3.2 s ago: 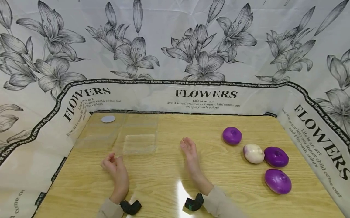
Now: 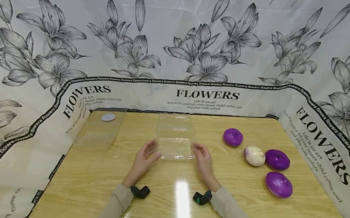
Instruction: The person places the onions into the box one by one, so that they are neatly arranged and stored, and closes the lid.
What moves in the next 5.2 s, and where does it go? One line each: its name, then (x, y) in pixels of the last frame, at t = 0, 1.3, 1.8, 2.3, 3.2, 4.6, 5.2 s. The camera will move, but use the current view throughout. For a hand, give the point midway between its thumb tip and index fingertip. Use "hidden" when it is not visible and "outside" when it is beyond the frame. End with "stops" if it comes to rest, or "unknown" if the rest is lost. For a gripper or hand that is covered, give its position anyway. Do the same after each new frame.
small purple onion: (233, 137) (233, 137) (233, 137) (233, 137) (230, 136) (225, 124) (206, 120)
right hand: (199, 146) (204, 147) (223, 138) (238, 134) (237, 135) (232, 122) (212, 119)

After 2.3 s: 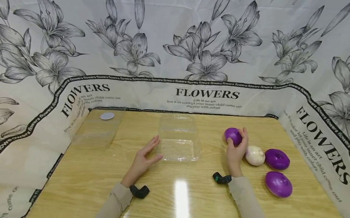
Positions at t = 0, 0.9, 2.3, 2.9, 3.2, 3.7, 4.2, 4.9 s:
small purple onion: (233, 136) (230, 136) (225, 123) (206, 119) (190, 124) (172, 139) (170, 144) (170, 144)
right hand: (238, 133) (237, 134) (232, 121) (212, 118) (196, 123) (178, 138) (176, 142) (177, 142)

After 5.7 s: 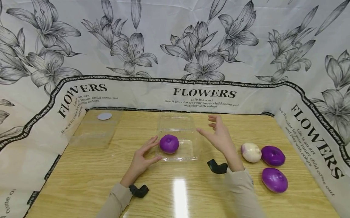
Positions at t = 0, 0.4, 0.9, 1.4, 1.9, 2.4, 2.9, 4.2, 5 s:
white onion with purple patch: (251, 153) (251, 153) (251, 153) (251, 152) (248, 151) (245, 151) (245, 151) (219, 135) (192, 143)
right hand: (208, 122) (236, 121) (254, 131) (255, 142) (251, 145) (248, 148) (247, 147) (220, 132) (194, 141)

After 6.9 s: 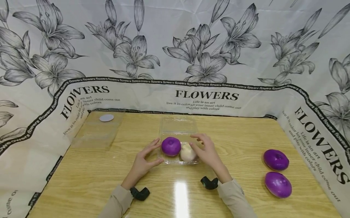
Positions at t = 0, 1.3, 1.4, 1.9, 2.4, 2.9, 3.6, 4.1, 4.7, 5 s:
right hand: (195, 139) (202, 137) (202, 137) (202, 137) (202, 137) (202, 137) (202, 138) (204, 139) stops

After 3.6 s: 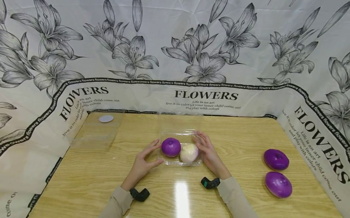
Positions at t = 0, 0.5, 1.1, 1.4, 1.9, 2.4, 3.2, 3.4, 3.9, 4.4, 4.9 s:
left hand: (167, 153) (167, 153) (165, 150) (166, 152) (164, 151) (164, 150) (167, 161) (167, 161) (164, 158) stops
right hand: (202, 138) (203, 139) (203, 140) (204, 141) (204, 141) (206, 151) (201, 163) (201, 164) (203, 163) (203, 161) (205, 160)

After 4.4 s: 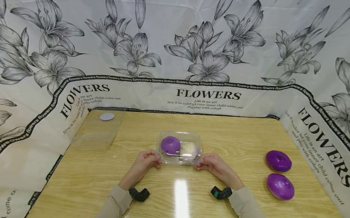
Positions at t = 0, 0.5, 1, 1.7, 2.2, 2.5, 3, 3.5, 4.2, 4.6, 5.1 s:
clear plastic clamshell box: (180, 148) (180, 148) (181, 149) (180, 148) (180, 148) (180, 147) (180, 141) (181, 131) (182, 121) (182, 118) (182, 117)
small purple onion: (171, 145) (171, 145) (171, 145) (171, 145) (171, 145) (171, 145) (171, 139) (173, 129) (175, 119) (175, 117) (175, 116)
white onion with purple patch: (189, 151) (189, 151) (189, 151) (189, 151) (189, 151) (189, 150) (189, 144) (190, 134) (190, 122) (189, 120) (189, 119)
left hand: (165, 157) (166, 157) (165, 157) (161, 150) (167, 149) (168, 149) (169, 143) (170, 132) (170, 123) stops
right hand: (205, 162) (207, 161) (205, 161) (211, 148) (203, 150) (203, 149) (202, 142) (202, 133) (203, 125) stops

